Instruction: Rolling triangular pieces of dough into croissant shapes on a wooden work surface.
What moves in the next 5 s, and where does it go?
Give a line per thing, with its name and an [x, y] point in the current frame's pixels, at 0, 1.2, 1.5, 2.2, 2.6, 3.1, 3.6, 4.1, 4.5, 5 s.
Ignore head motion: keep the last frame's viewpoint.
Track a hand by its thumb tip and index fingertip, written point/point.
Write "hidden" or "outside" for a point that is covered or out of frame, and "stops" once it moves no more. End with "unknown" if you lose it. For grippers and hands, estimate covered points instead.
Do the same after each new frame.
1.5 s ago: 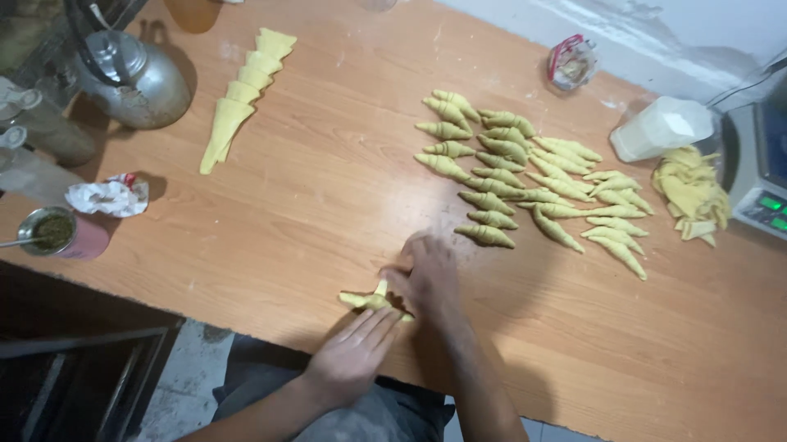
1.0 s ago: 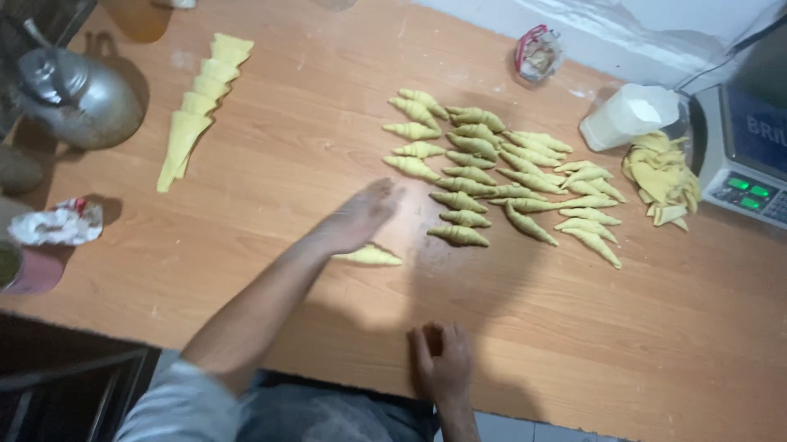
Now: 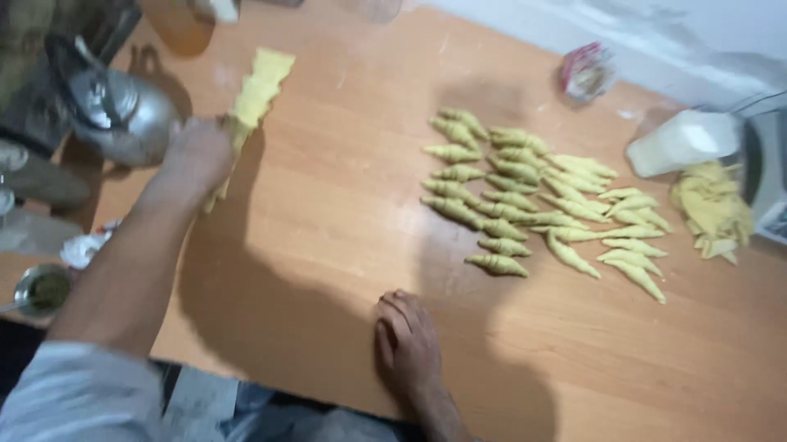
yellow croissant dough piece: [230, 138] outside [417, 413] [401, 313] [399, 308] [403, 317] [396, 349] [391, 328] [392, 357] [395, 344]
left hand: [231, 142]/[228, 133] outside/[401, 426] outside/[427, 395] [379, 395]/[389, 357] [390, 345]/[397, 315] [403, 388]/[393, 330] [380, 378]/[386, 355] [388, 349]/[386, 295] [377, 387]/[380, 359] [381, 368]/[388, 338]
right hand: [379, 323]/[381, 306] outside [431, 395]/[447, 348] [402, 387]/[412, 356] [402, 348]/[409, 327] [392, 380]/[398, 351] [405, 373]/[404, 360] [384, 353]/[412, 309] [395, 395]/[405, 361] [392, 370]/[401, 346]

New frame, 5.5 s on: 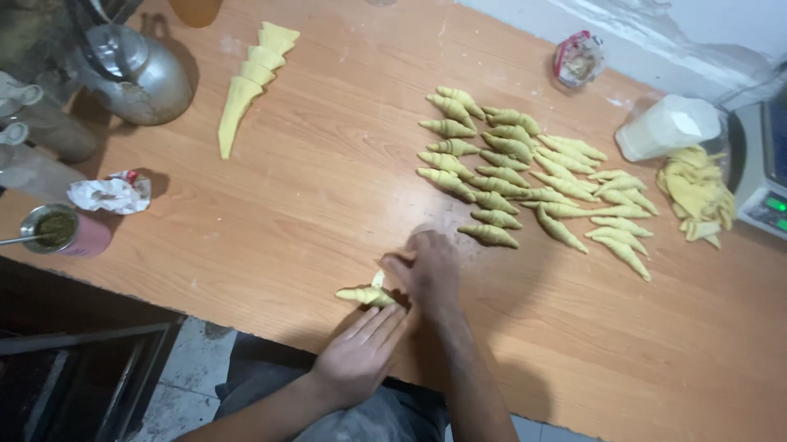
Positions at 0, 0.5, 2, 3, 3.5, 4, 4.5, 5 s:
yellow croissant dough piece: [368, 296] [443, 196] stops
yellow croissant dough piece: [236, 108] [236, 108] [303, 208] [402, 394] [376, 257] [372, 263] [369, 280] [369, 283]
left hand: [392, 355]/[403, 320] [380, 184]/[396, 161] [294, 205]/[302, 177] [415, 379]/[399, 363] [367, 264]/[368, 242] [359, 323]/[356, 273] [354, 315]/[359, 301] [364, 302]/[364, 249]
right hand: [381, 266]/[405, 250] [386, 267]/[409, 237] [343, 252]/[358, 208] [384, 399]/[397, 370] [392, 262]/[393, 247] [356, 330]/[380, 285] [383, 321]/[385, 305] [362, 307]/[381, 260]

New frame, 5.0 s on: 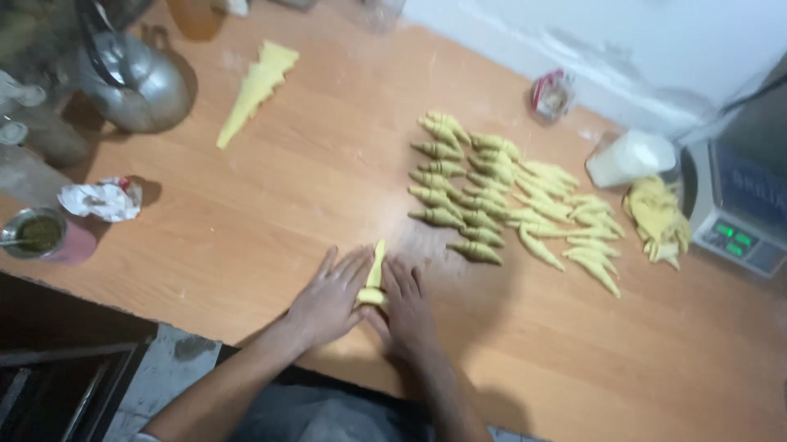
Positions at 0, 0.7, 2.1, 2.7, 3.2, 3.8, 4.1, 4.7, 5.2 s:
yellow croissant dough piece: [373, 287] [376, 282] [374, 318] [386, 247] [451, 197] [440, 225] stops
yellow croissant dough piece: [245, 104] [245, 104] [245, 104] [245, 104] [283, 65] [341, 164] [353, 284] [375, 270] [396, 256]
left hand: [367, 306]/[369, 255] [370, 308]/[371, 249] [375, 374]/[390, 337] [396, 178]/[384, 175] [268, 79]/[273, 54] [335, 164]/[343, 150] [373, 251]/[350, 266] [431, 353]/[400, 334] [383, 262]/[395, 244]
right hand: [364, 310]/[385, 265] [367, 296]/[396, 255] [375, 296]/[399, 278] [391, 274]/[411, 239] [444, 206]/[450, 192] [378, 218]/[394, 184] [346, 284]/[343, 294] [391, 381]/[402, 358] [414, 264]/[415, 251]

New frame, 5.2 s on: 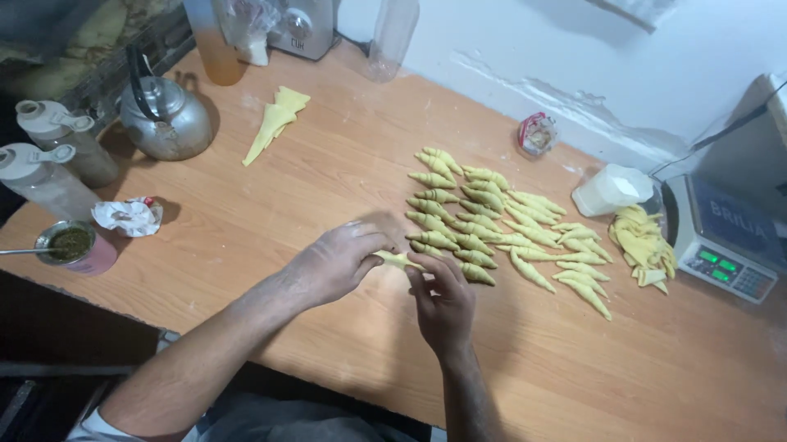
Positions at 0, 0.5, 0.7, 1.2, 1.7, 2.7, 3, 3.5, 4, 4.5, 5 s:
yellow croissant dough piece: [393, 259] [379, 263] [368, 276] [369, 267] [371, 289] [372, 283] [373, 301] [366, 294] [368, 329] [386, 289] [381, 272]
left hand: [381, 267]/[392, 251] [362, 300]/[369, 286] [342, 313]/[358, 304] [370, 303]/[367, 257] [354, 328]/[359, 304] [368, 314]/[368, 262] [362, 311]/[369, 291] [362, 310]/[363, 263] [353, 334]/[362, 303] [414, 251]/[400, 225] [292, 180]/[285, 176]
right hand: [410, 269]/[411, 256] [392, 304]/[387, 293] [386, 313]/[384, 301] [363, 301]/[381, 260] [373, 341]/[384, 300] [365, 307]/[389, 265] [380, 316]/[383, 297] [359, 307]/[378, 268] [370, 303]/[379, 293] [419, 315]/[434, 326] [394, 261]/[399, 240]

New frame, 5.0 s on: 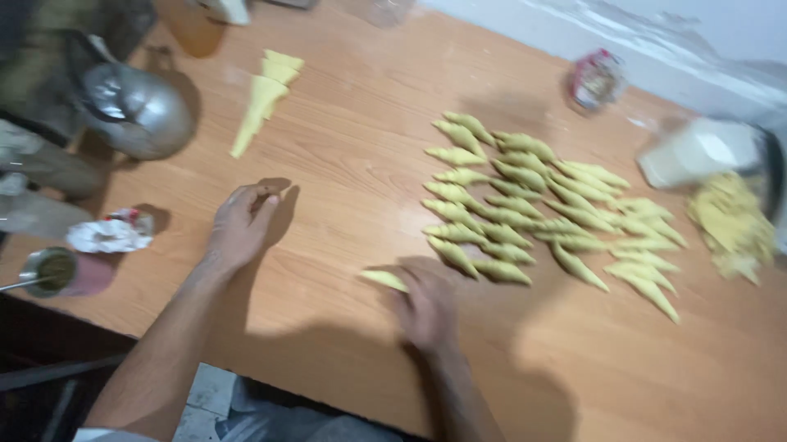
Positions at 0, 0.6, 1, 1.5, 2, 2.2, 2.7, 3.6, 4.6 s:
yellow croissant dough piece: [390, 281] [431, 246] [433, 256] stops
yellow croissant dough piece: [257, 108] [264, 79] [285, 149] [310, 387] [375, 422] [360, 416] [332, 328] [335, 358] [341, 345]
left hand: [275, 198]/[269, 190] [268, 57]/[271, 34] [274, 159]/[287, 144] [343, 321]/[321, 334] [381, 436]/[362, 413] [384, 437]/[377, 366] [311, 364]/[329, 353] [313, 402]/[326, 365] [337, 381]/[337, 323]
right hand: [394, 291]/[399, 269] [429, 235]/[443, 217] [387, 268]/[404, 241] [319, 368]/[310, 378] [355, 439]/[377, 406] [361, 411]/[376, 367] [362, 370]/[358, 364] [354, 394]/[354, 364] [333, 376]/[358, 326]

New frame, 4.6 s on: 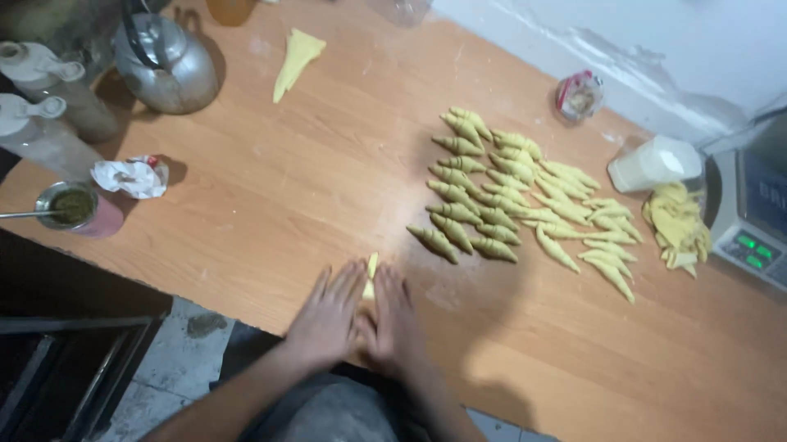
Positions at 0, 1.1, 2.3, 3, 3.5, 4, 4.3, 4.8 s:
yellow croissant dough piece: [369, 284] [374, 301] [376, 239] [458, 125] stops
yellow croissant dough piece: [295, 61] [295, 61] [295, 61] [322, 24] [331, 171] [354, 298] [356, 276] [402, 364]
left hand: [358, 324]/[361, 270] [363, 307]/[364, 288] [360, 167]/[354, 154] [321, 18]/[316, 16] [337, 141]/[339, 141] [391, 265]/[365, 277] [391, 230]/[360, 241] [461, 371]/[449, 338]
right hand: [355, 318]/[379, 273] [376, 319]/[383, 299] [399, 220]/[399, 203] [371, 200]/[366, 181] [368, 195]/[379, 169] [362, 297]/[348, 298] [397, 350]/[390, 356] [422, 364]/[427, 323]

